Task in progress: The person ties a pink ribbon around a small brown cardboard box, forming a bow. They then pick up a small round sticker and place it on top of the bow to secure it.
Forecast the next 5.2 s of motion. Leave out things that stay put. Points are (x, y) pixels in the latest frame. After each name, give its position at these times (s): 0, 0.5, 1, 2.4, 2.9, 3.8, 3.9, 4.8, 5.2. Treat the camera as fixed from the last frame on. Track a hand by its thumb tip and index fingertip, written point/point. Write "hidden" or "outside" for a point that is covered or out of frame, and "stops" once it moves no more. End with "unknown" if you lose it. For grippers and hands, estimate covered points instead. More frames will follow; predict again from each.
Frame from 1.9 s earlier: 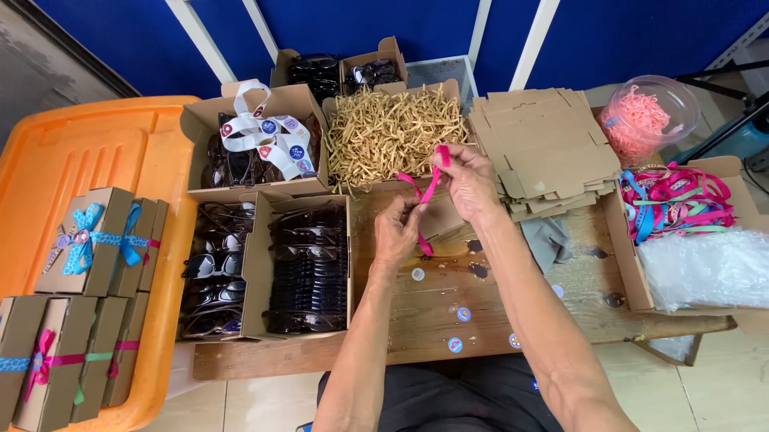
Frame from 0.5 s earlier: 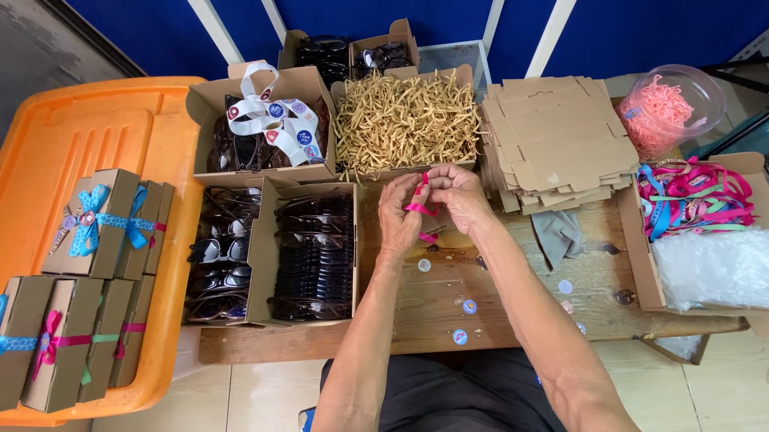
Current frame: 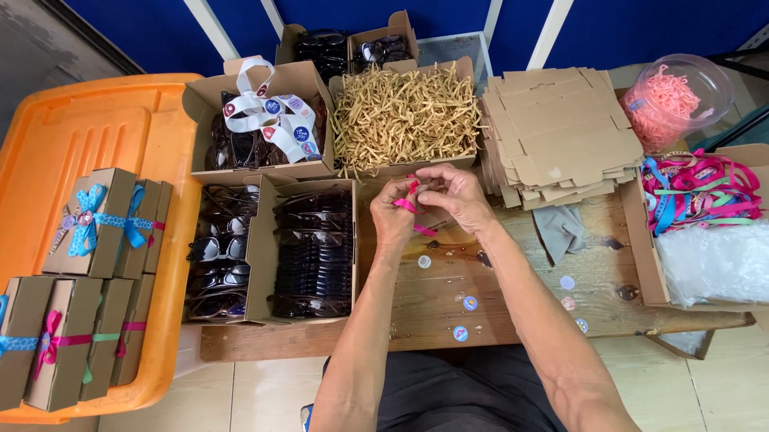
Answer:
pink ribbon: (408, 205) (412, 206) (411, 206) (428, 180) (427, 194) (431, 203) (432, 204) (435, 201) (438, 191)
left hand: (421, 187)/(420, 184) (428, 193)/(424, 190) (425, 191)/(425, 185) (412, 198)/(406, 196) (419, 226)/(413, 213) (435, 251)/(419, 219) (437, 253)/(420, 217) (449, 255)/(425, 216) (458, 244)/(425, 199)
right hand: (411, 203)/(415, 174) (414, 189)/(415, 180) (418, 189)/(419, 178) (446, 130)/(453, 128) (417, 143)/(423, 138) (416, 159)/(419, 157) (416, 160)/(419, 159) (421, 157)/(426, 155) (426, 149)/(433, 146)

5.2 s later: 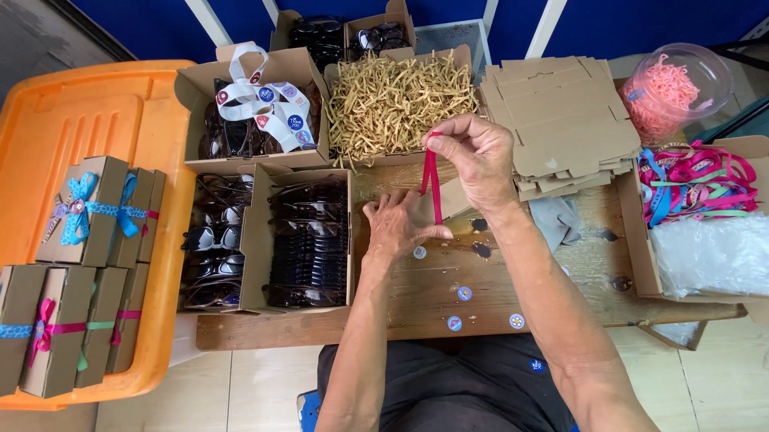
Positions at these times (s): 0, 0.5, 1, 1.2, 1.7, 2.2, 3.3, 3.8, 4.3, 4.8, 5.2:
pink ribbon: (433, 180) (436, 178) (432, 181) (432, 186) (436, 201) (426, 197) (435, 202) (440, 204) (438, 203) (440, 201) (444, 201)
small brown cardboard box: (439, 202) (436, 198) (435, 198) (437, 198) (440, 196) (440, 193) (432, 210) (426, 223) stops
left hand: (453, 234)/(421, 189) (434, 218)/(422, 191) (439, 206)/(431, 204) (435, 209)/(430, 210) (431, 208)/(428, 212) (433, 210)/(429, 211) (432, 212)/(429, 210) (427, 190)/(425, 207) (419, 195)/(428, 201) (412, 193)/(427, 192) (435, 197)/(435, 199)
right hand: (421, 137)/(428, 134) (421, 130)/(430, 124) (417, 134)/(426, 126) (420, 131)/(426, 126) (498, 182)/(500, 178) (476, 195)/(442, 206) (432, 194)/(432, 191) (441, 192)/(441, 188) (441, 192)/(440, 189) (438, 197)/(439, 193) (435, 193)/(438, 186)

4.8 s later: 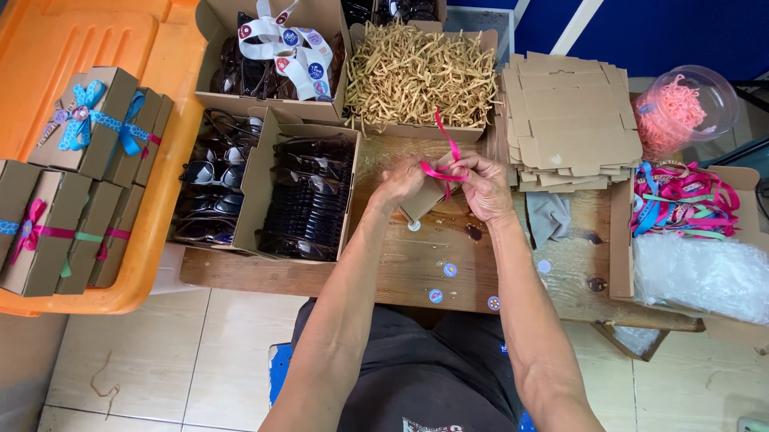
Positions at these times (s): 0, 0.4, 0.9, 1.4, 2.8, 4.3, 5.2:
left hand: (418, 164)/(432, 167) (438, 174)/(438, 177) (434, 180)/(436, 174) (432, 181)/(432, 182) (439, 183)/(437, 177) (434, 174)/(425, 182) (441, 164)/(434, 155)
right hand: (444, 168)/(446, 165) (441, 166)/(445, 160) (444, 169)/(433, 170) (444, 168)/(443, 156) (448, 182)/(452, 191) (462, 193)/(460, 192) (448, 198)/(458, 201)

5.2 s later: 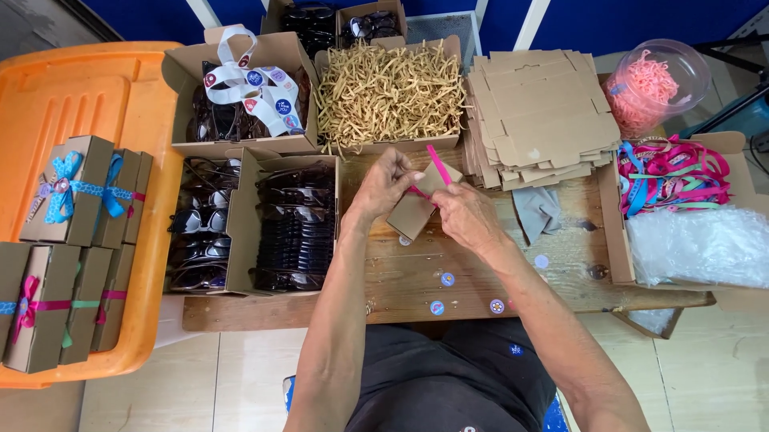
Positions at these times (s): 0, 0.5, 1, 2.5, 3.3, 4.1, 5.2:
pink ribbon: (433, 190) (433, 190) (430, 186) (423, 190) (421, 185) (420, 179) (417, 176)
left hand: (420, 176)/(412, 168) (418, 175)/(419, 160) (424, 177)/(427, 156) (400, 178)/(400, 179) (396, 169)/(397, 170) (396, 178)/(398, 172) (404, 157)/(403, 161)
right hand: (435, 208)/(444, 209) (439, 209)/(443, 211) (433, 208)/(437, 207) (431, 207)/(428, 204) (428, 209)/(422, 202) (435, 195)/(425, 190) (432, 201)/(424, 200)

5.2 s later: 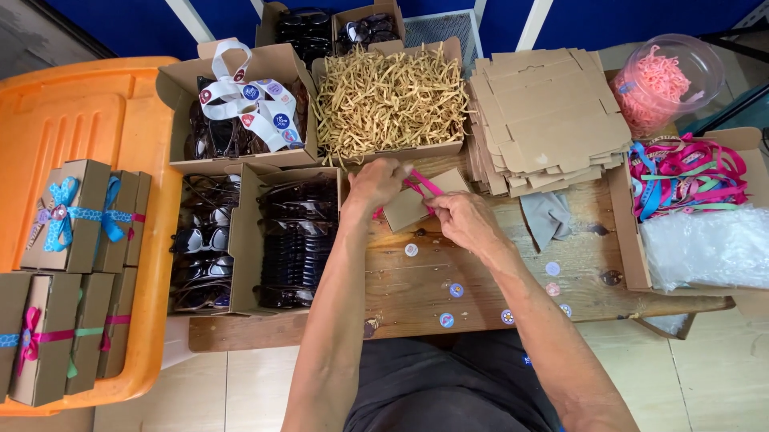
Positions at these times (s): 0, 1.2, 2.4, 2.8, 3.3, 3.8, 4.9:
pink ribbon: (422, 188) (423, 200) (428, 202) stops
left hand: (408, 170)/(406, 173) (408, 206)/(407, 202) (423, 199)/(429, 196) (423, 198)/(414, 186) (422, 200)/(413, 192) (421, 201)/(412, 194) (416, 200)/(415, 195)
right hand: (438, 214)/(429, 213) (440, 213)/(429, 212) (443, 215)/(437, 220) (441, 215)/(432, 214) (440, 217)/(433, 218) (433, 197)/(429, 199) (436, 192)/(439, 198)

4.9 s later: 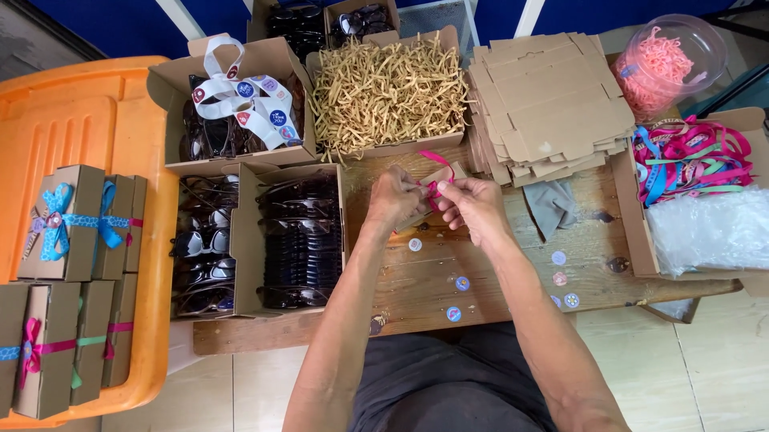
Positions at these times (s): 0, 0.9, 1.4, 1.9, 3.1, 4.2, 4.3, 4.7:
right hand: (439, 184)/(443, 190) (427, 191)/(427, 190) (429, 187)/(432, 184) (433, 196)/(433, 195) (432, 203)/(437, 205) (442, 188)/(443, 183) (447, 181)/(445, 181) (438, 181)/(442, 172)

